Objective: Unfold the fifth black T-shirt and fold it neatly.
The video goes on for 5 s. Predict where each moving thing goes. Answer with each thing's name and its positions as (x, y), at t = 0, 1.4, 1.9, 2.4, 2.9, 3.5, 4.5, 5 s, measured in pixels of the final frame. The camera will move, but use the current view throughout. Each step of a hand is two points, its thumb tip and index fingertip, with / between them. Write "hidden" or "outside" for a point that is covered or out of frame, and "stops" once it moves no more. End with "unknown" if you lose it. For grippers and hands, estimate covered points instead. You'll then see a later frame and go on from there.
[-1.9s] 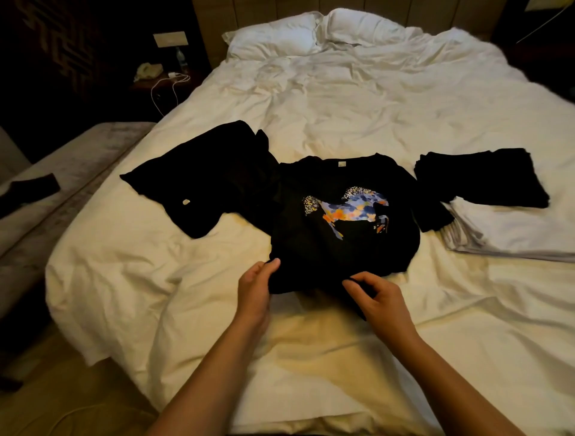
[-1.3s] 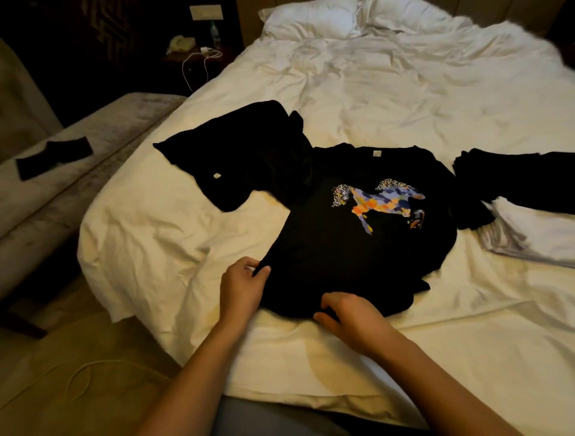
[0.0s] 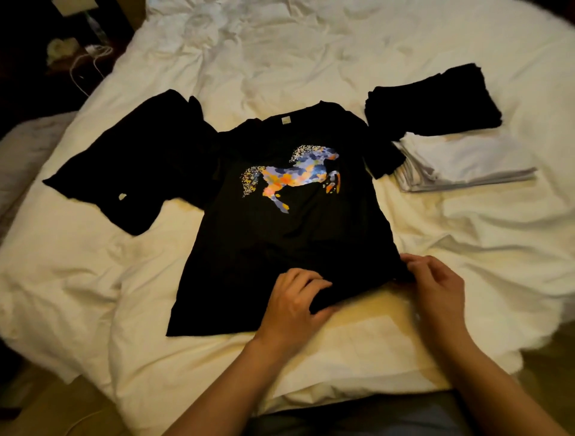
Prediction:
black T-shirt with colorful horse print: (289, 216) (303, 222) (302, 220) (303, 206) (299, 198) (314, 192) (323, 182) (325, 185)
left hand: (338, 304)/(327, 283) (405, 326)/(400, 318) (376, 244)/(376, 226) (371, 161)/(375, 156) (366, 162)/(375, 157) (379, 88)/(376, 94) (393, 82)/(399, 75) (422, 87)/(420, 84)
right hand: (406, 267)/(399, 277) (416, 257)/(432, 270) (406, 209)/(415, 212) (385, 156)/(390, 159) (392, 158)/(394, 152) (394, 125)/(391, 126) (422, 84)/(406, 84) (441, 79)/(439, 73)

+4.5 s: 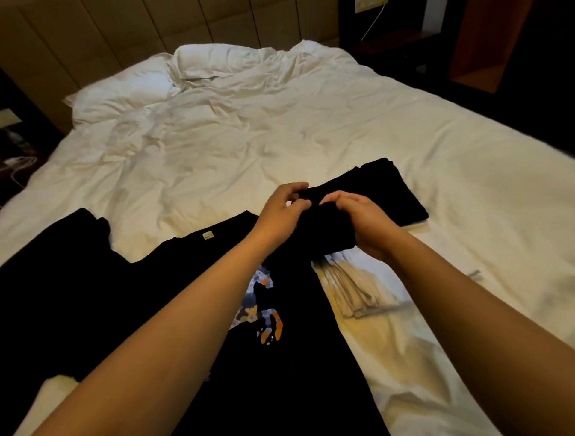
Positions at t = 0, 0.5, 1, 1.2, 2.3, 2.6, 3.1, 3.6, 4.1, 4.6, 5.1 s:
black T-shirt with colorful horse print: (244, 337) (250, 335) (249, 333) (249, 337) (244, 351) (245, 351) (243, 346) (240, 345) (239, 344) (240, 351) (219, 370)
left hand: (305, 200)/(311, 190) (338, 200)/(335, 195) (335, 170)/(336, 171) (323, 175)/(325, 178) (228, 261)/(225, 247) (250, 251)/(247, 238) (286, 224)/(275, 215) (275, 213)/(277, 219) (255, 238)/(259, 228) (254, 273)/(249, 254) (156, 325)/(159, 308)
right hand: (335, 203)/(317, 206) (354, 194)/(351, 184) (348, 215)/(352, 231) (336, 220)/(344, 235) (263, 264)/(270, 239) (264, 248)/(263, 220) (287, 269)/(295, 257) (308, 270)/(305, 272) (281, 259)/(281, 247) (254, 276)/(265, 250) (185, 306)/(202, 277)

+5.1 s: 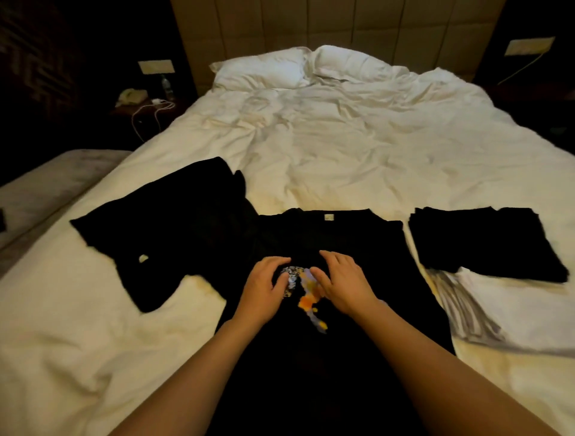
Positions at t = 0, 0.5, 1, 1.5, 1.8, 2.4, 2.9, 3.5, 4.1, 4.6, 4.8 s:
black T-shirt with colorful horse print: (323, 328) (299, 323) (292, 306) (288, 304) (288, 303) (289, 301) (285, 300) (309, 304) (306, 303) (310, 305) (311, 305)
left hand: (285, 271)/(288, 259) (214, 275)/(193, 265) (195, 262)/(195, 262) (214, 259)/(212, 258) (216, 264)/(214, 272) (202, 257)/(204, 257) (204, 246)/(200, 244) (232, 256)/(229, 250) (234, 260)/(234, 260) (230, 260)/(228, 257) (229, 257)/(226, 257)
right hand: (311, 265)/(322, 248) (240, 269)/(245, 252) (224, 252)/(219, 231) (208, 229)/(209, 232) (205, 220)/(205, 223) (208, 208)/(206, 212) (221, 199)/(217, 203) (272, 220)/(277, 231) (262, 195)/(257, 209) (258, 211)/(266, 221) (260, 217)/(270, 224)

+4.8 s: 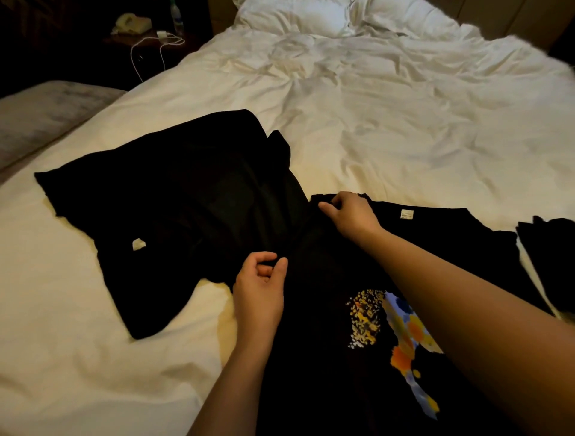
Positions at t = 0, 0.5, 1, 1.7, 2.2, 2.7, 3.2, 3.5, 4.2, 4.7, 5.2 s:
black T-shirt with colorful horse print: (400, 349) (405, 371) outside outside outside outside (482, 416) (447, 346) (405, 283) (405, 277) (440, 286)
left hand: (280, 257)/(275, 256) (301, 300)/(285, 269) outside/(336, 412) outside outside outside (348, 397)/(331, 393) (357, 294)/(340, 288) (350, 202)/(339, 197) (353, 224)/(347, 201) (363, 354)/(353, 316)
right hand: (321, 201)/(332, 213) (377, 282)/(388, 268) outside/(429, 398) outside outside outside outside (535, 333)/(542, 343) (471, 218)/(479, 229) (456, 251)/(471, 229) (475, 379)/(478, 347)

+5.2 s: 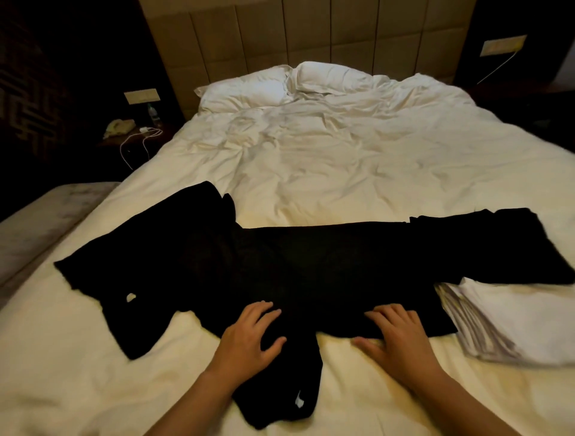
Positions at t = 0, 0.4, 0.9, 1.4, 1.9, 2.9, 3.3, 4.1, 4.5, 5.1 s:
black T-shirt with colorful horse print: (331, 280) (332, 278) (330, 343) (341, 424) (338, 435) (329, 348) (331, 354) (332, 356) (333, 357) (330, 369)
left hand: (282, 337)/(277, 314) (259, 324)/(264, 314) (240, 402)/(249, 381) outside outside (254, 311)/(246, 314) (311, 339)/(305, 309) (272, 344)/(240, 311) (371, 382)/(346, 332) (421, 328)/(417, 338)
right hand: (358, 338)/(370, 319) (398, 344)/(394, 321) (415, 413)/(409, 394) outside outside (388, 309)/(389, 309) (316, 342)/(316, 313) (391, 348)/(402, 314) (422, 361)/(455, 346) (407, 374)/(405, 342)

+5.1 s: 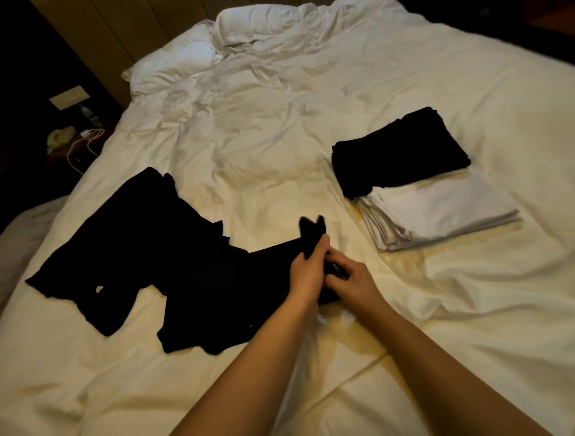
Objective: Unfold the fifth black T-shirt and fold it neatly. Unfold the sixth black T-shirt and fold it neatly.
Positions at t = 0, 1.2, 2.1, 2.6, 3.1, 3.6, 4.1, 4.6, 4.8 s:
black T-shirt with colorful horse print: (256, 292) (217, 300) (216, 298) (272, 267) (358, 207) (394, 154) (396, 154) (393, 153) (394, 149)
left hand: (329, 239)/(331, 249) (173, 298)/(180, 305) (171, 295)/(176, 291) (224, 262)/(229, 258) (312, 195)/(310, 193) (357, 142)/(344, 141) (381, 141)/(377, 120) (381, 159)/(369, 141) (364, 170)/(356, 150)
right hand: (321, 278)/(313, 254) (246, 286)/(259, 280) (250, 273)/(251, 270) (310, 245)/(307, 234) (399, 178)/(396, 167) (434, 126)/(435, 111) (405, 132)/(409, 110) (391, 150)/(397, 129) (377, 165)/(383, 142)

